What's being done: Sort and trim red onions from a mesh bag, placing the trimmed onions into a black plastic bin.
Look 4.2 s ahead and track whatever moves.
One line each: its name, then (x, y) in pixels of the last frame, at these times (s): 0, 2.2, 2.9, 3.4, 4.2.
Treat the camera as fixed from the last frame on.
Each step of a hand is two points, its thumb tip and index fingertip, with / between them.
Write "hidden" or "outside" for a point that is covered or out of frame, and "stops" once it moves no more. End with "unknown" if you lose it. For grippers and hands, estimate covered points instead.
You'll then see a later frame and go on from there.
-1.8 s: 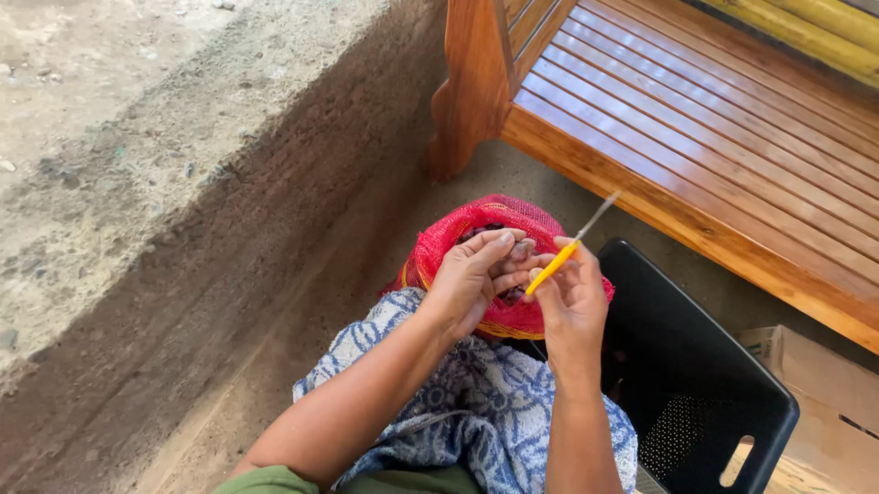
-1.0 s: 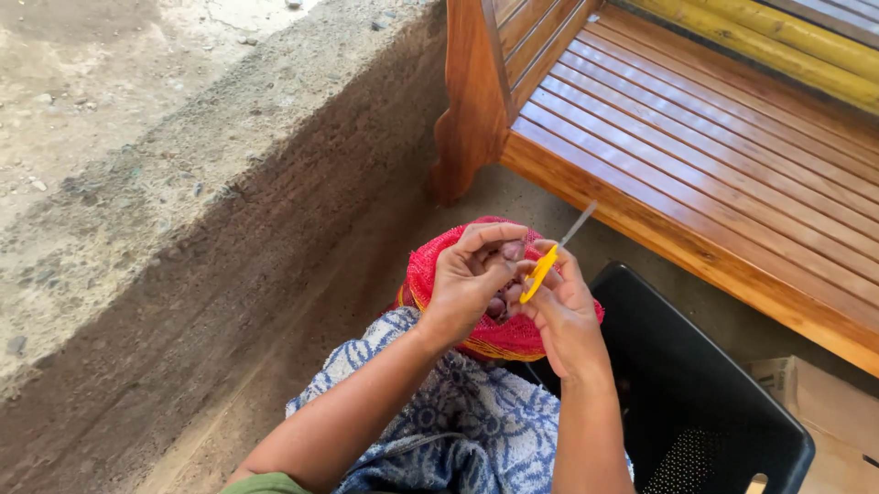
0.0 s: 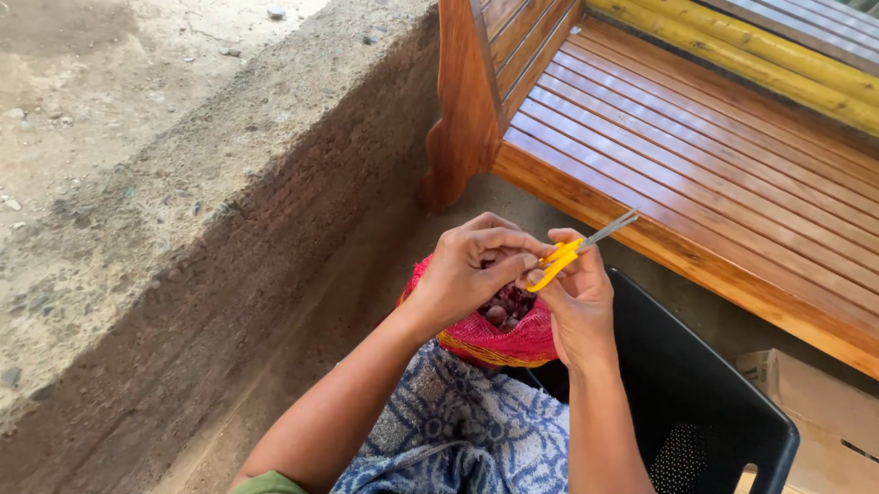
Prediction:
yellow-handled scissors: (575, 248) hidden (521, 240) (539, 245) (551, 243)
red mesh bag of onions: (488, 309) (522, 286) (496, 285) (507, 294) (519, 283)
left hand: (528, 258)/(542, 248) (515, 300)/(512, 283) (522, 275)/(521, 258) (518, 284)/(524, 278) (556, 297)/(568, 271)

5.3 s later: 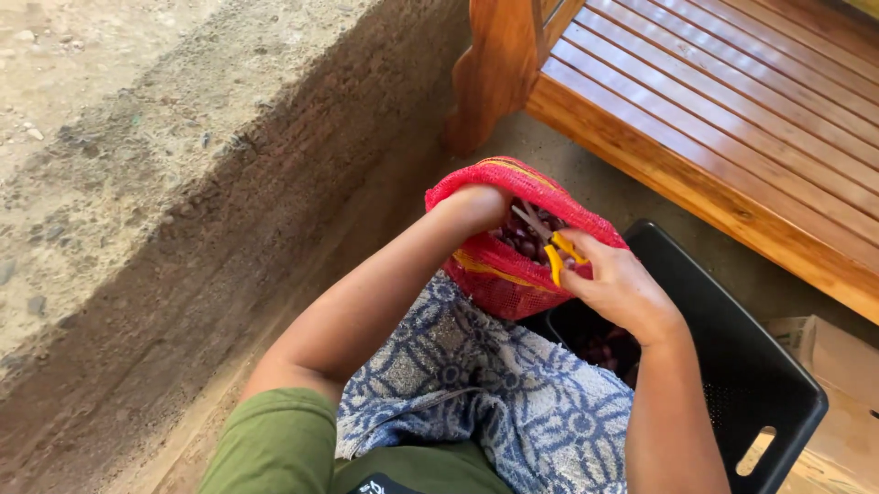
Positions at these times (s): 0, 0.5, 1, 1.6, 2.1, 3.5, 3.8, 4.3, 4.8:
yellow-handled scissors: (549, 243) (548, 266) (563, 276) (580, 218) (551, 202) (560, 243) (554, 239) (551, 237) (544, 240)
red mesh bag of onions: (516, 239) (506, 249) (510, 247) (502, 240) (496, 239) (509, 228) stops
small red onion: hidden hidden hidden hidden hidden (520, 201) (514, 204) (518, 211) (513, 218)
left hand: (509, 207)/(516, 208) (518, 266)/(528, 229) (512, 235)/(514, 230) (523, 240)/(523, 240) (497, 177)/(508, 185) (508, 194)/(526, 183) (510, 200)/(524, 186) (512, 206)/(524, 194) (508, 214)/(521, 204)
right hand: (562, 274)/(562, 238) (563, 293)/(552, 273) (575, 316)/(562, 283) (566, 249)/(561, 222) (536, 228)/(542, 201) (550, 286)/(573, 238) (545, 278)/(574, 230) (548, 268)/(565, 233) (542, 280)/(558, 241)

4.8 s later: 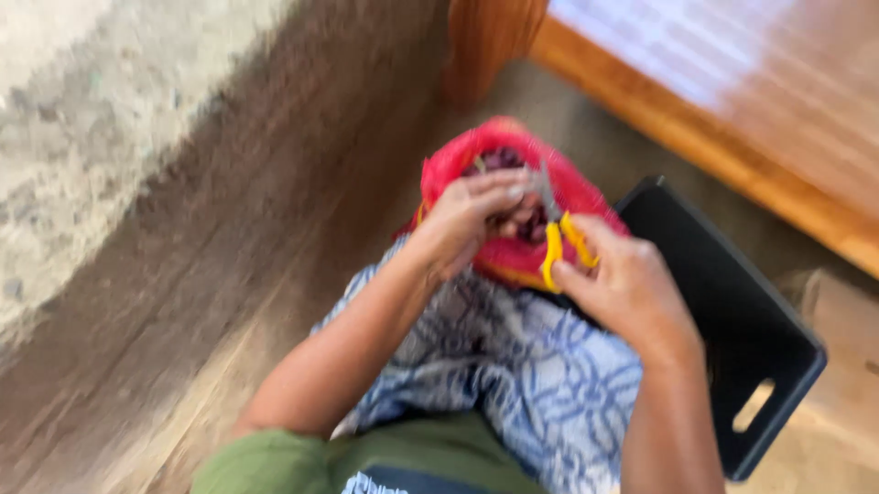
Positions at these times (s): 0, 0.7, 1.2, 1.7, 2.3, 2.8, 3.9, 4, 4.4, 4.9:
left hand: (518, 192)/(532, 180) (526, 201)/(532, 186) (518, 195)/(525, 182) (521, 208)/(526, 177) (526, 206)/(527, 175) (529, 210)/(530, 181) (521, 211)/(520, 183) stops
right hand: (555, 267)/(574, 223) (559, 277)/(582, 230) (557, 276)/(574, 233) (561, 271)/(572, 235) (563, 276)/(585, 232) (559, 274)/(584, 230) (559, 278)/(582, 235) (551, 285)/(573, 237) (565, 269)/(576, 234) (563, 267)/(571, 231)

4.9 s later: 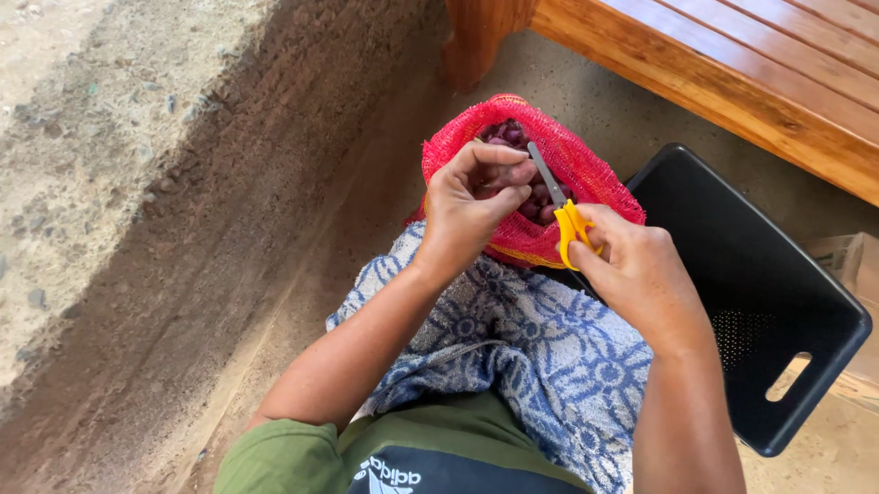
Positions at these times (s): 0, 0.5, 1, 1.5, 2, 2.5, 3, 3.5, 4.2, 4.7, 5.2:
yellow-handled scissors: (564, 206) (560, 203) (564, 200) (561, 206) (572, 210) (589, 192) (607, 195) (578, 213) (558, 215) (547, 222) (546, 216)
small red onion: (521, 173) (519, 161) (520, 169) (518, 175) (527, 174) (534, 177) (521, 154) (523, 162) (529, 169) (529, 181) (530, 178)
left hand: (523, 188)/(518, 161) (502, 156)/(530, 154) (503, 160)/(535, 160) (504, 157)/(531, 174) (510, 166)/(540, 159) (521, 175)/(540, 158) (502, 158)/(517, 136) (503, 160)/(516, 140) (525, 173)/(537, 152) (523, 173)/(536, 168) (522, 172)/(537, 170)
right hand: (568, 246)/(576, 207) (560, 257)/(579, 202) (571, 237)/(579, 198) (564, 254)/(579, 201) (568, 263)/(589, 202) (591, 233)/(603, 192) (589, 240)/(606, 198) (561, 261)/(580, 218) (547, 260)/(543, 229) (536, 269)/(535, 224) (538, 254)/(531, 226)

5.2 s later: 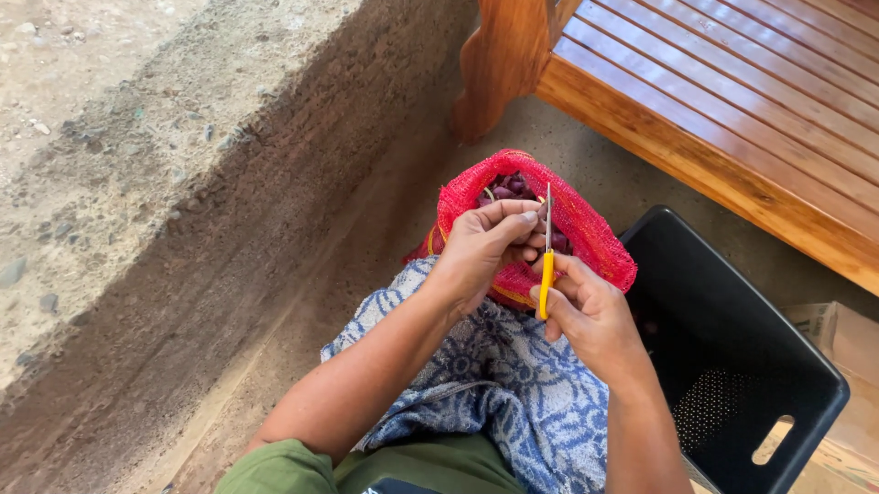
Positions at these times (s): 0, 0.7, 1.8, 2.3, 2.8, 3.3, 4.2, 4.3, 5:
yellow-handled scissors: (548, 255) (564, 244) (569, 229) (550, 248) (546, 250) (546, 250) (582, 216) (599, 216) (685, 244)
small red onion: (534, 220) (527, 218) (526, 214) (515, 225) (514, 221) (505, 224) (534, 237) (546, 237) (687, 278)
left hand: (528, 213)/(541, 212) (522, 213)/(538, 214) (523, 200)/(529, 201) (520, 213)/(537, 201) (522, 220)/(529, 207) (514, 219)/(524, 215) (509, 159)/(527, 158) (505, 156)/(502, 126) (510, 199)/(520, 175)
right hand: (539, 292)/(533, 264) (551, 284)/(549, 259) (534, 255)/(554, 224) (536, 290)/(565, 241) (540, 288)/(559, 248) (542, 286)/(530, 271) (542, 245)/(556, 219) (553, 244)/(568, 218) (658, 270)/(680, 241)

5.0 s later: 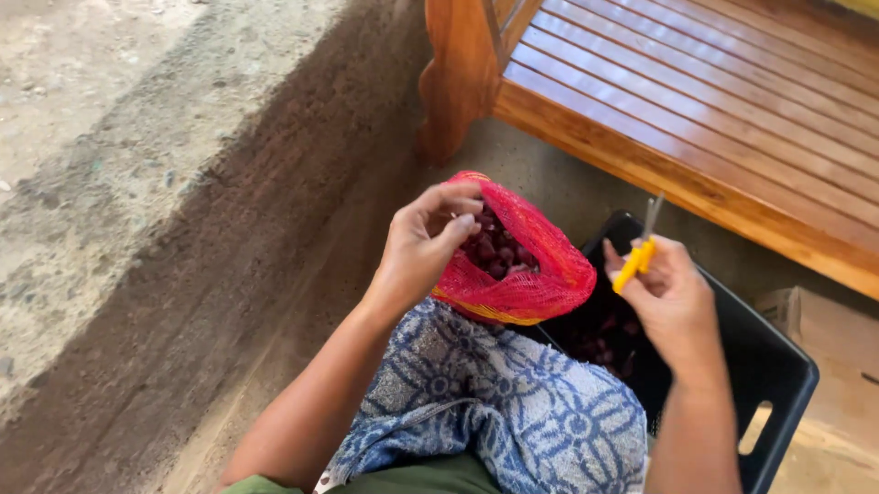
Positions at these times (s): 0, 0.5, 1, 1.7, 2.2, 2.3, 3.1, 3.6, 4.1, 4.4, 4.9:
yellow-handled scissors: (643, 247) (611, 328) (686, 317) (538, 188) (530, 239) (531, 236) (526, 212) (512, 198) (542, 239) (524, 256) (519, 263)
red mesh bag of onions: (505, 254) (462, 246) (488, 258) (487, 250) (484, 253) (486, 253) (467, 250) (468, 242) (461, 252) stops
left hand: (472, 218)/(479, 195) (483, 316)/(487, 301) (476, 247)/(490, 237) (460, 216)/(464, 202) (497, 301)/(517, 293) (509, 296)/(528, 286) (461, 303)/(467, 282) (480, 242)/(481, 230) (474, 233)/(489, 222) (467, 230)/(481, 217) (482, 243)/(483, 209)
right hand: (621, 273)/(638, 244) (612, 349)/(616, 338) (674, 345)/(672, 329) (511, 217)/(523, 194) (520, 276)/(532, 242) (521, 274)/(530, 243) (514, 238)/(513, 216) (504, 224)/(503, 205) (532, 268)/(525, 246) (524, 296)/(533, 251) (520, 302)/(534, 254)

